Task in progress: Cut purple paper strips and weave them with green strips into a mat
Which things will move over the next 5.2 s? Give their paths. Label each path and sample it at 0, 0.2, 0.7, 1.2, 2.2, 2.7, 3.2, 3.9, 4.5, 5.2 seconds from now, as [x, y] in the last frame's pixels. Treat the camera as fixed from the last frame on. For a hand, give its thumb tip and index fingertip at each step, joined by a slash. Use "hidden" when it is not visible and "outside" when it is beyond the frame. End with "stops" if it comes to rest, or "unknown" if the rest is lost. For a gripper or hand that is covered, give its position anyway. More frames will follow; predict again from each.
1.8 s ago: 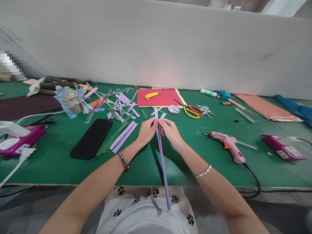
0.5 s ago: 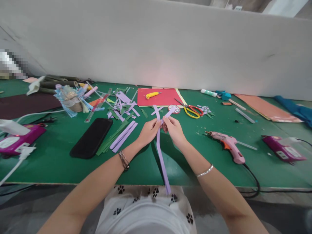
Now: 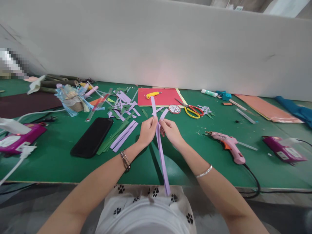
wide purple paper strip: [158, 136] [158, 133] [158, 132] [157, 132] [159, 128] [160, 128] [156, 123] [154, 117] [156, 118] [158, 118]

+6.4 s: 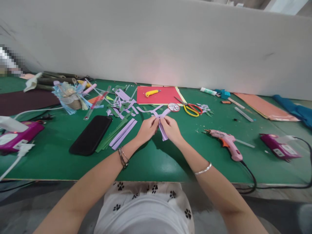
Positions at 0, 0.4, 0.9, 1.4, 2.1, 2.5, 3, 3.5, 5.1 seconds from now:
wide purple paper strip: [155, 114] [153, 112] [155, 115] [152, 112] [154, 112] [149, 110] [153, 111] [146, 110] [157, 123]
thin purple paper offcut: [166, 112] [166, 113] [166, 113] [165, 113] [167, 114] [167, 114] [167, 114] [166, 112] [169, 99]
left hand: [159, 118]/[157, 127] [156, 116]/[154, 124] [159, 120]/[156, 126] [154, 114]/[151, 124] [157, 117]/[154, 127] [154, 112]/[151, 124] [157, 116]/[153, 126] [149, 110]/[149, 121] [153, 128]/[156, 118]
right hand: [161, 118]/[162, 125] [161, 117]/[163, 126] [159, 118]/[161, 126] [156, 117]/[160, 127] [157, 117]/[159, 126] [156, 119]/[159, 129] [156, 119]/[160, 127] [158, 119]/[161, 127] [167, 86]/[169, 83]

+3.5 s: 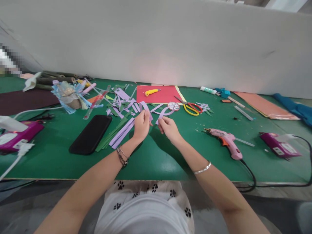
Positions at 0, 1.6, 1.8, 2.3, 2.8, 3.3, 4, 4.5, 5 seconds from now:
wide purple paper strip: [146, 109] [157, 122] [160, 111] [160, 125] [156, 114] [159, 121] [158, 123] [158, 128] [159, 127]
thin purple paper offcut: [166, 111] [169, 99] [162, 80] [167, 93] stops
left hand: [148, 109]/[149, 120] [153, 127]/[156, 118] [157, 132]/[161, 124] [154, 127]/[157, 129] [150, 118]/[149, 111] unknown
right hand: [158, 118]/[161, 126] [167, 84]/[169, 82] [165, 83]/[167, 80] [156, 112]/[151, 112] [158, 117]/[151, 111] [155, 117]/[152, 117] [162, 113]/[160, 108] [162, 117]/[163, 117] [165, 113]/[165, 117]

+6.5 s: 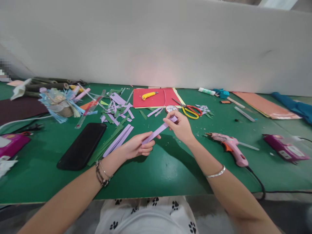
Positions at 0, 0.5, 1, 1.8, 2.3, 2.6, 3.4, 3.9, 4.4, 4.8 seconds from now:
wide purple paper strip: [159, 131] [159, 130] [154, 138] [155, 134] [155, 132] [161, 138] [161, 139] [161, 139] [161, 138] [156, 132]
left hand: [152, 132]/[157, 140] [154, 132]/[156, 141] [159, 143]/[155, 151] [152, 135]/[147, 139] [151, 130]/[148, 131] [151, 132]/[149, 133] [151, 131]/[150, 134] [153, 132]/[152, 134] [152, 132]/[153, 133] [151, 129]/[151, 133]
right hand: [163, 119]/[168, 121] [163, 119]/[167, 122] [157, 137]/[150, 130] [156, 138]/[160, 142] [155, 133]/[158, 143] [155, 133]/[154, 142] [154, 135]/[153, 142] [154, 134]/[154, 143] [154, 134]/[154, 142] [154, 136]/[153, 138]

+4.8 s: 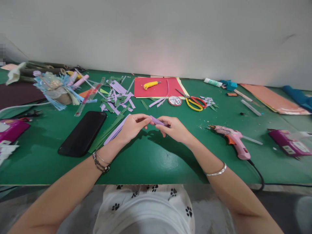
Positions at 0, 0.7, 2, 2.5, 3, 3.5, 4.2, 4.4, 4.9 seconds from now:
wide purple paper strip: [158, 122] [156, 116] [154, 105] [159, 128] [153, 128] [152, 138] [159, 125] [154, 132] [143, 149]
left hand: [153, 119]/[153, 123] [143, 109]/[145, 113] [136, 102]/[136, 107] [160, 128]/[159, 134] [163, 127]/[162, 136] [159, 120]/[162, 131] [158, 128]/[155, 138] [152, 139]/[148, 150] [122, 130]/[122, 130]
right hand: [155, 126]/[154, 129] [163, 125]/[162, 122] [176, 105]/[173, 110] [158, 126]/[160, 133] [162, 110]/[165, 117] [160, 113]/[161, 120] [163, 110]/[164, 117] [161, 115]/[163, 120] [149, 127]/[149, 132]

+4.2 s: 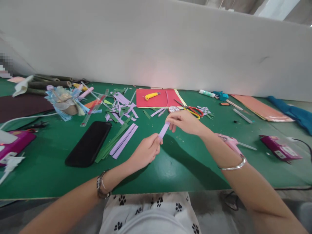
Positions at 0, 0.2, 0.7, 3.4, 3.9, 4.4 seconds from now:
wide purple paper strip: [162, 133] [158, 141] [147, 158] [143, 160] stops
green paper strip: hidden hidden hidden [115, 145] [122, 119] [160, 136]
left hand: [162, 136]/[160, 146] [158, 147]/[154, 157] [129, 139]/[128, 139] [127, 128]/[128, 123] [134, 117]/[133, 112] [146, 118]/[143, 115]
right hand: [166, 120]/[167, 126] [164, 124]/[166, 129] [152, 135]/[153, 140] unknown

